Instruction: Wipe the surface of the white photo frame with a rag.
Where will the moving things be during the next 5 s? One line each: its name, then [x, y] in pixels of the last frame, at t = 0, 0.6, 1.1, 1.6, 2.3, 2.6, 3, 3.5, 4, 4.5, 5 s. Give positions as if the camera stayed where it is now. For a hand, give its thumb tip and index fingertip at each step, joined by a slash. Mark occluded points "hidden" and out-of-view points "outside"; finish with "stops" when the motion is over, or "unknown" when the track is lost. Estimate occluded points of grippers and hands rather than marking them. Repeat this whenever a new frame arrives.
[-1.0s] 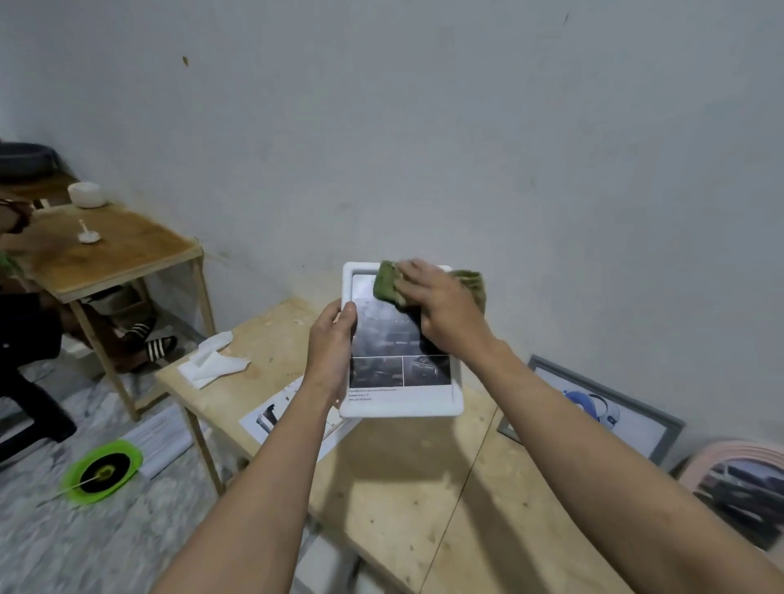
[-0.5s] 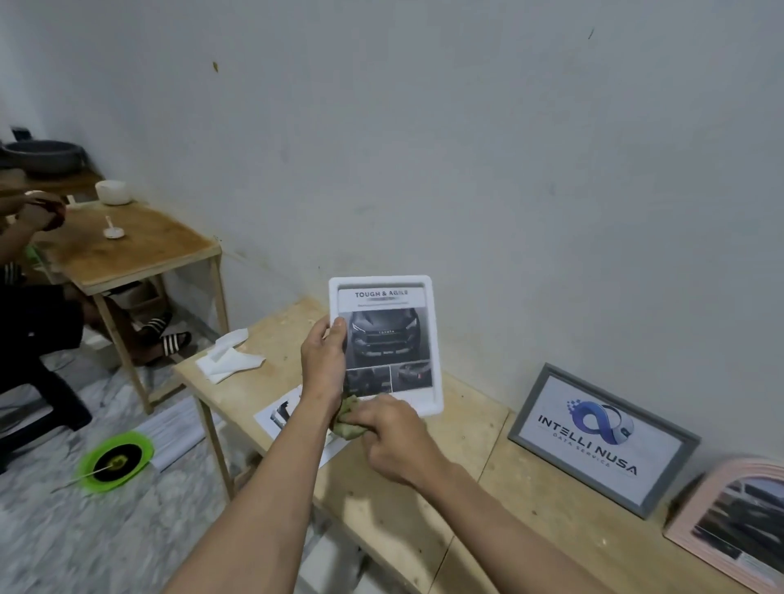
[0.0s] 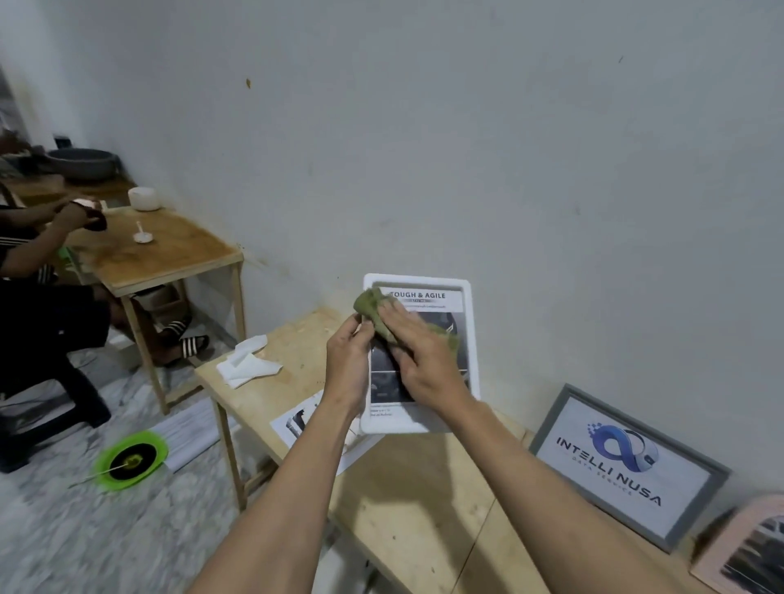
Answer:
white photo frame with car picture: [419, 354] [439, 357] [427, 349] [404, 347] [438, 312] [420, 330] [435, 334] [424, 333] [432, 348] [414, 327] [436, 340]
green rag: [390, 318] [395, 319] [383, 295] [419, 350] [400, 297] [389, 368] [465, 256] [415, 331] [401, 272] [386, 395] [422, 347]
left hand: [375, 325]/[387, 317] [392, 333]/[406, 330] [379, 314]/[393, 317] [362, 309]/[377, 320] [380, 274]/[405, 277] [376, 288]/[382, 300] [388, 285]/[401, 297] [374, 295]/[378, 312] [388, 291]/[406, 301] [371, 287]/[382, 298] [404, 303]/[412, 314]
right hand: [398, 348]/[381, 312] [414, 298]/[408, 281] [411, 322]/[393, 281] [441, 375]/[436, 351] [402, 319]/[382, 289] [404, 384]/[375, 369] [486, 280]/[468, 247] [443, 303]/[434, 286] [405, 305]/[400, 270] [418, 388]/[384, 388] [463, 361]/[439, 335]

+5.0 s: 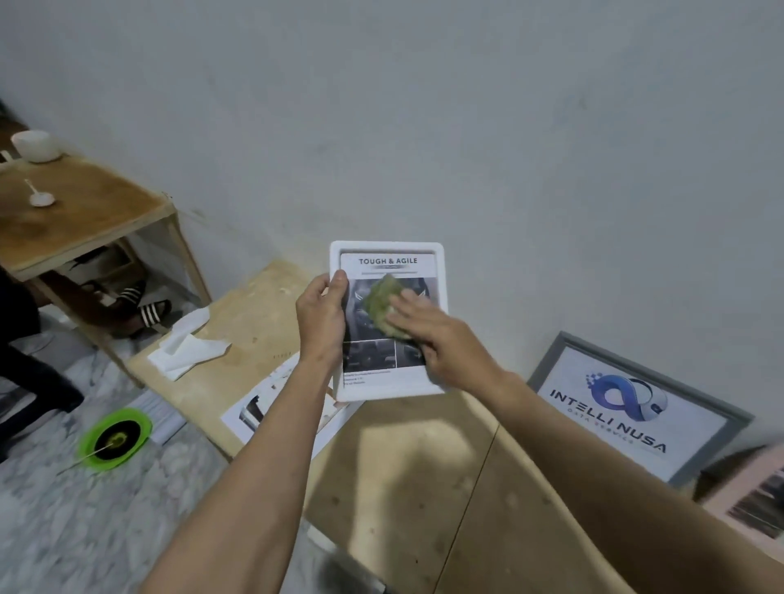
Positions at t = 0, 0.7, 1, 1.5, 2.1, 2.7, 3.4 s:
white photo frame with car picture: [390, 320] [385, 331] [390, 347] [403, 357] [529, 445] outside outside
green rag: [387, 306] [459, 354] [445, 363] [450, 363] [447, 356] [447, 356] hidden
left hand: [341, 274]/[352, 289] [349, 301]/[356, 309] [357, 316]/[361, 325] [371, 323]/[377, 331] [498, 392]/[511, 390] outside outside
right hand: [429, 338]/[394, 309] [475, 332]/[464, 316] [463, 359]/[453, 345] [464, 355]/[461, 340] [586, 455]/[576, 458] outside outside

